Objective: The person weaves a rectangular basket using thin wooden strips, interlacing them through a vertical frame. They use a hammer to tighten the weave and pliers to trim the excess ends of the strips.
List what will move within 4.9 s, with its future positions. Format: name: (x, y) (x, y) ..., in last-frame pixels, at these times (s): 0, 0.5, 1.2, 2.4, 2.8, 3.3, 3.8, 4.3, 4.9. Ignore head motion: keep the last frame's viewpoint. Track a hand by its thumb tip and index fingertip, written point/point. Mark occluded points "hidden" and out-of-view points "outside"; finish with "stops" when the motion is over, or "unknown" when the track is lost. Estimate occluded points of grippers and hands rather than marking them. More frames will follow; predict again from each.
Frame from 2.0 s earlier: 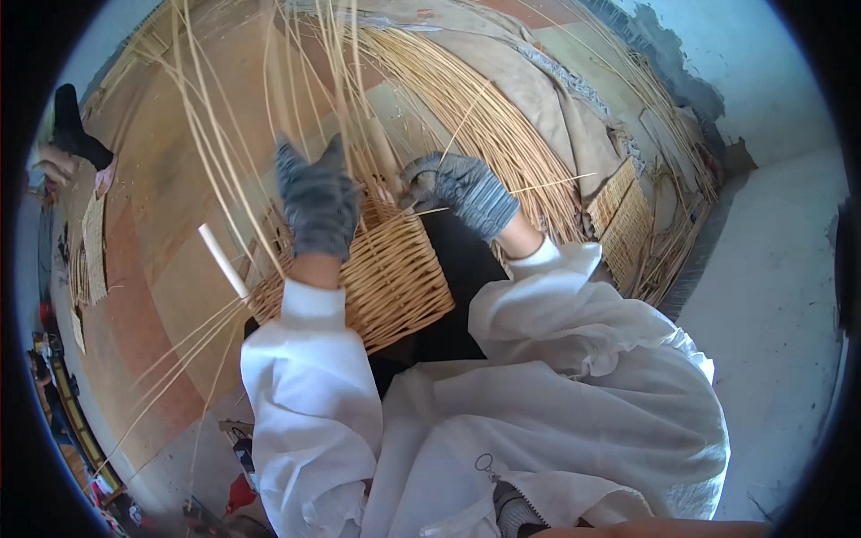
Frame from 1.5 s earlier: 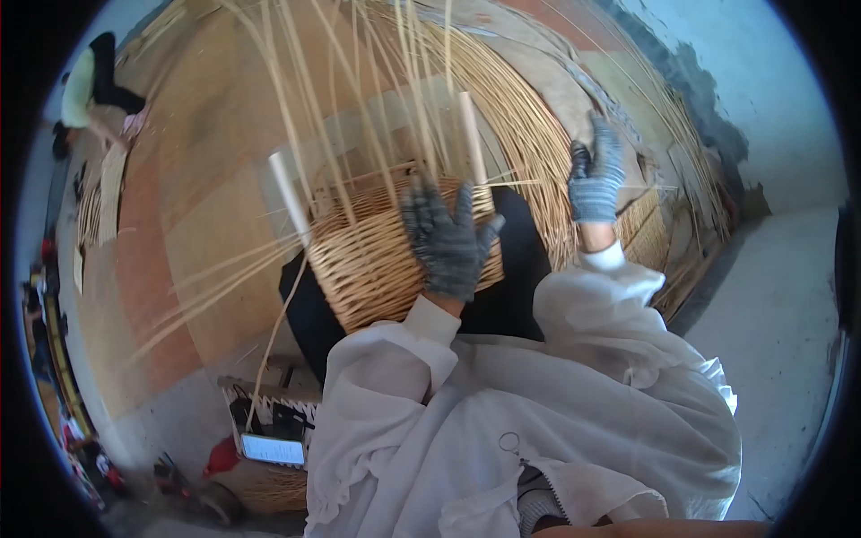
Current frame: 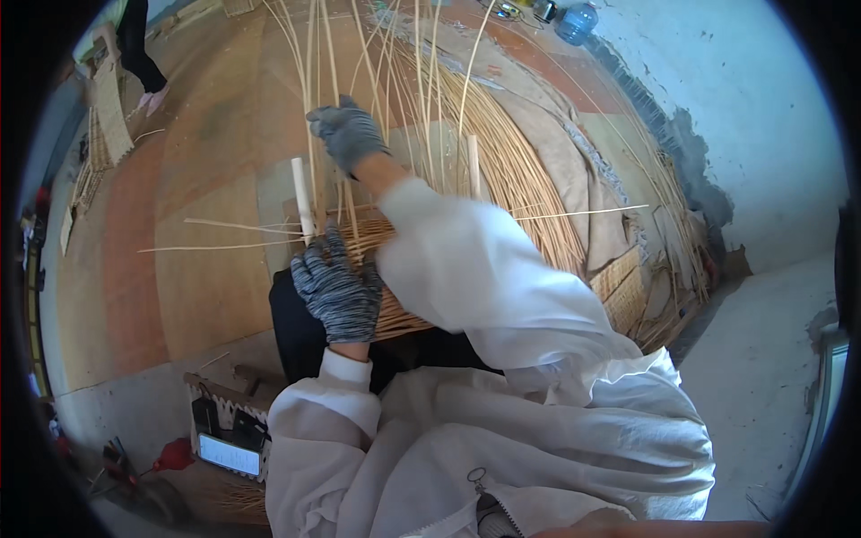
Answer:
rectangular wicker basket: (383, 276) (383, 268) (386, 284) (393, 271) (414, 263) (405, 267) (399, 259) (402, 263) (398, 266)
left hand: (367, 251)/(338, 229) (444, 245)/(416, 214) (320, 273)/(301, 223) (406, 278)/(377, 235) (422, 265)/(396, 221) (337, 276)/(307, 257) (309, 275)/(293, 258) (356, 260)/(335, 243) (351, 269)/(324, 237)
right hand: (349, 136)/(344, 115) (433, 150)/(423, 128) (341, 269)/(332, 249) (387, 232)/(389, 230) (435, 219)/(439, 197) (459, 238)/(465, 203) (332, 268)/(322, 252) (412, 228)/(408, 209) (357, 246)/(347, 222)

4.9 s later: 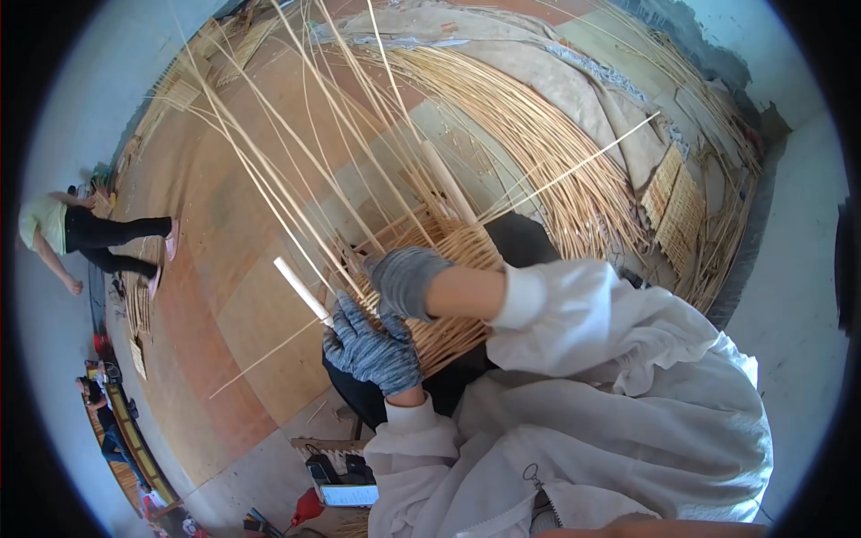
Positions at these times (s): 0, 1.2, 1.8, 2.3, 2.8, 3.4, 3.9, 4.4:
rectangular wicker basket: (428, 289) (416, 299) (413, 305) (418, 297) (406, 313) (411, 309) (422, 294) (441, 302)
left hand: (381, 314)/(341, 298) (339, 329)/(332, 323) (361, 329)/(335, 325) (417, 293)/(384, 274) (362, 324)/(331, 315) (366, 319)/(341, 310) (380, 304)/(353, 293) (404, 298)/(381, 287)
right hand: (382, 285)/(363, 264) (390, 310)/(381, 295) (358, 281)/(346, 272) (383, 249)/(353, 224) (416, 292)/(382, 256) (371, 267)/(360, 255) (445, 227)/(433, 203) (416, 264)/(424, 257)

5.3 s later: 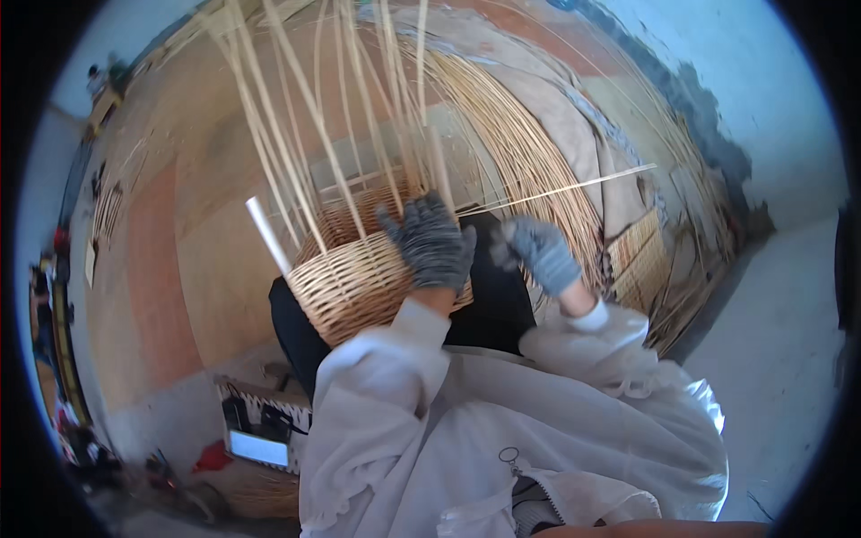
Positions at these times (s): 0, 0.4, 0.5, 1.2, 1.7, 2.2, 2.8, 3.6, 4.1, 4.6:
left hand: (456, 224)/(427, 202) (366, 256)/(339, 228) (311, 268)/(292, 240) (313, 272)/(291, 258) (311, 280)/(292, 267) (309, 274)/(285, 258) (307, 273)/(287, 259) (327, 262)/(300, 242) (328, 261)/(304, 243) (306, 267)/(276, 254)
right hand: (500, 234)/(492, 239) (534, 188)/(543, 175) (517, 167)/(521, 163) (383, 267)/(384, 252) (312, 268)/(305, 254) (308, 264)/(299, 251) (262, 261)/(259, 253) (299, 178)/(309, 146) (352, 191)/(349, 180) (354, 244)/(351, 220)

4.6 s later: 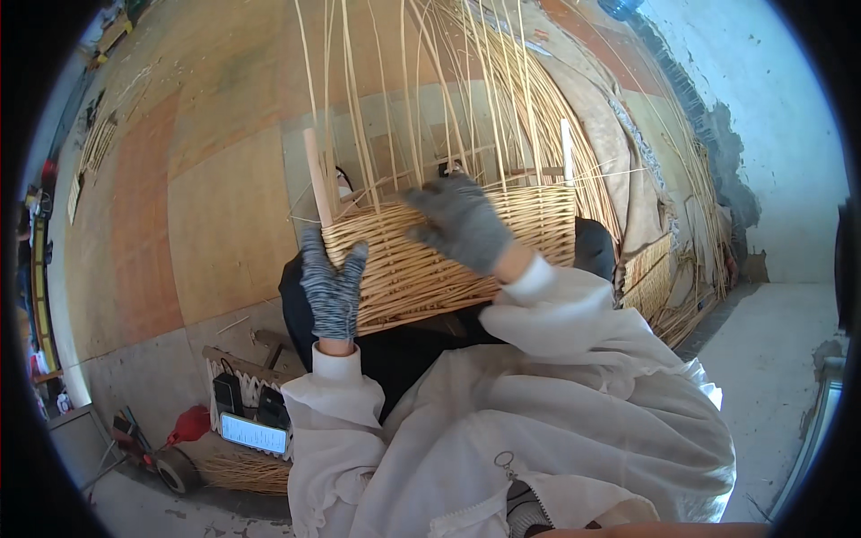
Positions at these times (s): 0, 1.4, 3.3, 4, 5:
rectangular wicker basket: (444, 253) (437, 241) (451, 227) (379, 213) (404, 208)
left hand: (356, 245)/(316, 222) (402, 209)/(405, 194) (298, 201)/(307, 208) (334, 200)/(323, 196) (414, 201)/(396, 199)
right hand: (423, 228)/(422, 197) (430, 139)/(414, 130) (542, 164)/(551, 164) (597, 342)/(599, 346) (543, 307)/(539, 315)

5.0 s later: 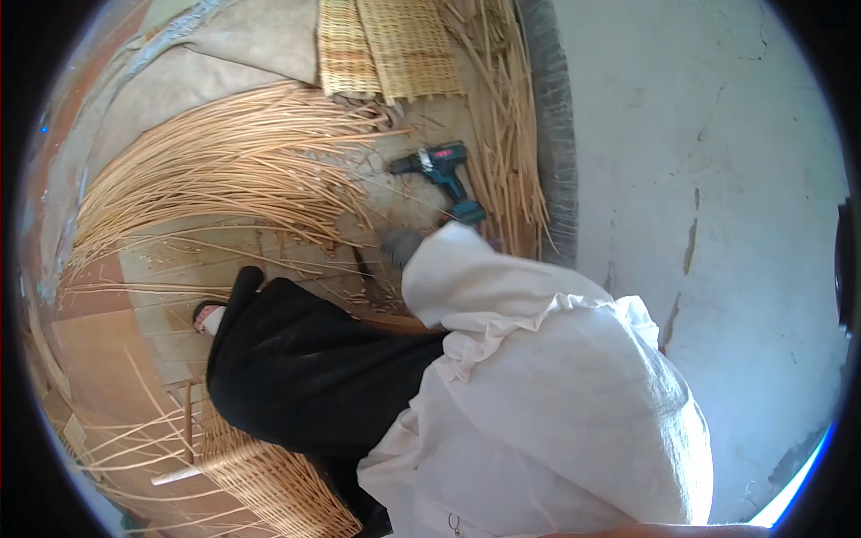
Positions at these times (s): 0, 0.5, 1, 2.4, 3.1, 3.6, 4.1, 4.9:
rectangular wicker basket: (276, 477) (270, 486) (281, 482) (277, 482) (287, 506) (289, 492) stops
purple-handled cutting pliers: (461, 255) (461, 255) (445, 268) (229, 469) (279, 496) (262, 500) (287, 514) (302, 532)
left hand: (272, 489)/(271, 482) (270, 491)/(269, 482) outside (208, 481)/(205, 475) (242, 526)/(228, 520) (247, 512)/(245, 508) outside outside
right hand: (375, 240)/(387, 242) (469, 214)/(481, 217) (434, 196)/(445, 206) (265, 443)/(212, 433) (307, 477)/(264, 468) (291, 487)/(248, 478) (312, 510)/(275, 501) (314, 525)/(284, 521)

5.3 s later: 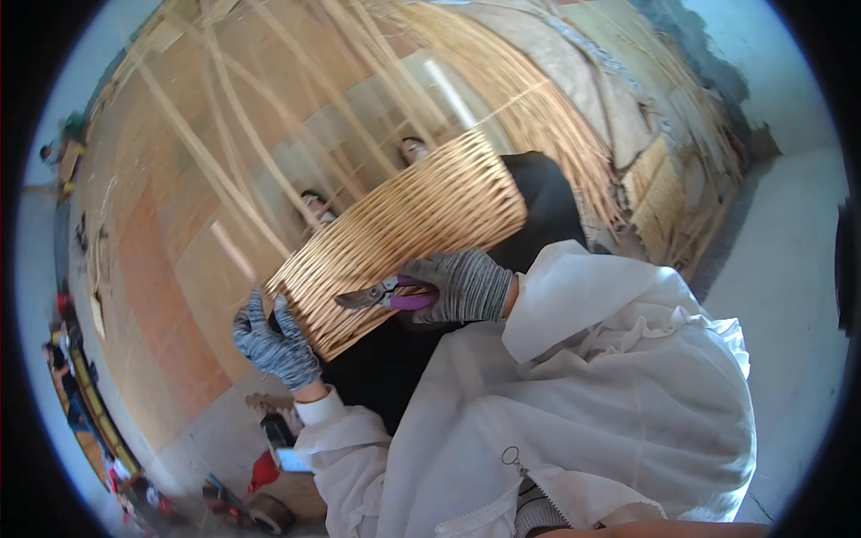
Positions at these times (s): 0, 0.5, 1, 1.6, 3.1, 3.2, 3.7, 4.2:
rectangular wicker basket: (393, 242) (395, 239) (406, 241) (400, 239) (431, 231) (428, 236) (419, 248) (421, 241)
purple-handled cutting pliers: (385, 293) (526, 156) (505, 148) (502, 141) (561, 221) (567, 233) (418, 239) (516, 253)
left hand: (270, 304)/(252, 295) (431, 158)/(417, 154) (425, 154)/(413, 158) (432, 152)/(414, 152) (367, 254)/(343, 237) (381, 232)/(365, 216) (333, 244)/(335, 240) (457, 179)/(443, 166)
right hand: (419, 316)/(407, 279) (545, 156)/(535, 180) (522, 151)/(516, 167) (524, 149)/(520, 161) (533, 250)/(539, 200) (543, 267)/(549, 216) (455, 266)/(447, 209) (531, 293)/(537, 241)

